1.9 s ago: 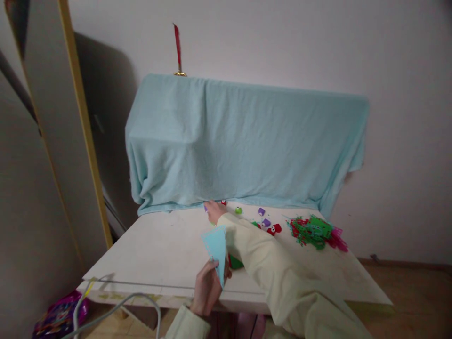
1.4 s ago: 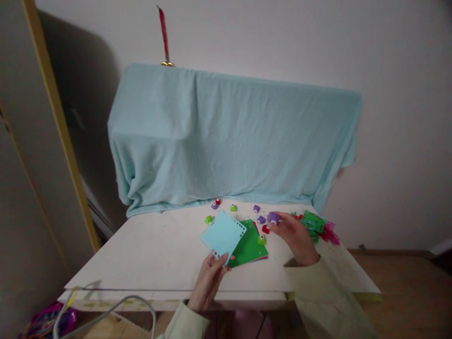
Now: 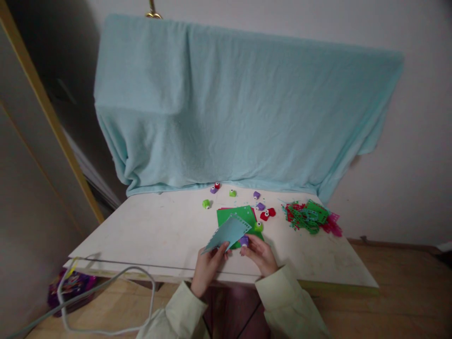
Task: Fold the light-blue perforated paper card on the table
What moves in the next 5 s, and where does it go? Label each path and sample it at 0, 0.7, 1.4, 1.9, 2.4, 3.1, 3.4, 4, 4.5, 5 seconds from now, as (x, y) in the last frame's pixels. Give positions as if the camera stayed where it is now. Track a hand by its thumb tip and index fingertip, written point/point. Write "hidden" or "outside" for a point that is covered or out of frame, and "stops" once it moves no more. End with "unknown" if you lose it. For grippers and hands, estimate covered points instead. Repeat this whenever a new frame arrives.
light-blue perforated paper card: (230, 233) (229, 236) (235, 240) (232, 235) (237, 238) (237, 236) (237, 238) (239, 239) (240, 244) (234, 236)
left hand: (228, 245)/(229, 253) (228, 246)/(230, 255) (230, 249)/(231, 256) (229, 248)/(230, 255) (230, 250)/(231, 258) (230, 250)/(231, 259) (230, 251)/(230, 261) (230, 251)/(232, 261) (231, 254)/(235, 261) (233, 249)/(233, 256)
right hand: (244, 249)/(244, 237) (243, 250)/(242, 239) (242, 251)/(243, 246) stops

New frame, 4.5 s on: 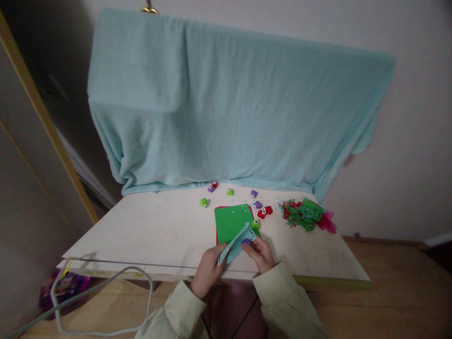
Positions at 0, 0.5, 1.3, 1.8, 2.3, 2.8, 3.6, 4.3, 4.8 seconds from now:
light-blue perforated paper card: (238, 242) (232, 234) (232, 235) (237, 242) (229, 235) (225, 232) stops
left hand: (229, 251)/(232, 258) (231, 247)/(231, 254) (230, 249)/(228, 257) (232, 250)/(230, 259) (230, 247)/(231, 251) (226, 245)/(226, 253) (226, 245)/(226, 255) (231, 246)/(229, 247) (230, 246)/(229, 252)
right hand: (244, 245)/(244, 243) (241, 248)/(242, 245) (240, 249)/(242, 245) (241, 247)/(240, 239) (239, 250)/(238, 241) (240, 247)/(240, 242) (256, 233)/(245, 235) (246, 238)/(245, 238) (242, 244)/(243, 237)

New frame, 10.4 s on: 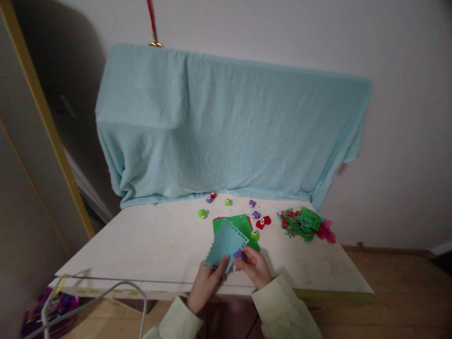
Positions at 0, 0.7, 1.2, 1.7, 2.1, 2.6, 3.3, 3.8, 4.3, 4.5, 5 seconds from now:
light-blue perforated paper card: (227, 244) (229, 248) (231, 250) (232, 249) (232, 250) (234, 255) (226, 247) stops
small purple craft punch: (238, 254) (240, 256) (241, 255) (242, 255) (242, 255) (243, 256) (243, 257) (248, 250) (248, 248) (249, 249) (245, 249)
left hand: (227, 259)/(228, 268) (229, 261)/(227, 272) (229, 262)/(225, 274) (229, 262)/(226, 274) (229, 262)/(225, 275) (231, 263)/(232, 272) (230, 262)/(232, 259) (229, 261)/(230, 256) (230, 261)/(230, 259) (229, 260)/(230, 257) (229, 260)/(227, 274)
right hand: (237, 261)/(239, 258) (237, 262)/(238, 258) (239, 258)/(239, 257) (239, 259)/(239, 260) (239, 258)/(240, 261) (239, 257)/(240, 262) (237, 263)/(236, 248) (253, 245)/(247, 247) (255, 243)/(247, 246) (254, 244)/(247, 247) (246, 251)/(242, 251)

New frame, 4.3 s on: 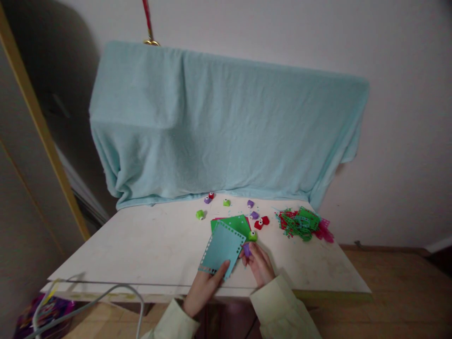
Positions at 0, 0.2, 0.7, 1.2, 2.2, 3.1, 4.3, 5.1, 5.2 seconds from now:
small purple craft punch: (246, 250) (247, 250) (243, 251) (243, 254) (241, 258) (241, 259) (242, 261) (244, 254) (246, 253)
left hand: (227, 262)/(228, 260) (227, 262)/(228, 258) (226, 262)/(225, 275) (228, 264)/(228, 282) (228, 265)/(233, 277) (229, 266)/(234, 277) (231, 267)/(233, 270) (227, 264)/(227, 283) (227, 263)/(225, 284)
right hand: (253, 245)/(245, 247) (252, 245)/(245, 248) (244, 253)/(240, 252) (246, 250)/(240, 253) (237, 262)/(237, 262) (236, 263)/(235, 259) (236, 265)/(238, 266) (245, 252)/(241, 257) (249, 249)/(242, 254)

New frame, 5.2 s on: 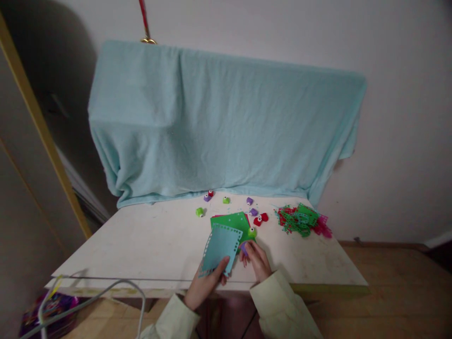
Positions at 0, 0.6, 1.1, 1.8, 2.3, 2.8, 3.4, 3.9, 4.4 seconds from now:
left hand: (226, 258)/(225, 278) (226, 259)/(225, 276) (227, 260)/(225, 275) (227, 260)/(225, 276) (227, 260)/(225, 275) (226, 258)/(225, 273) (226, 258)/(224, 275) (226, 258)/(225, 270) (227, 259)/(227, 269)
right hand: (248, 244)/(241, 249) (247, 244)/(242, 250) (245, 245)/(241, 250) (240, 248)/(239, 251) (239, 248)/(238, 252) (238, 250)/(238, 252) (238, 253)/(236, 251) (237, 254)/(236, 251) (234, 258)/(235, 255)

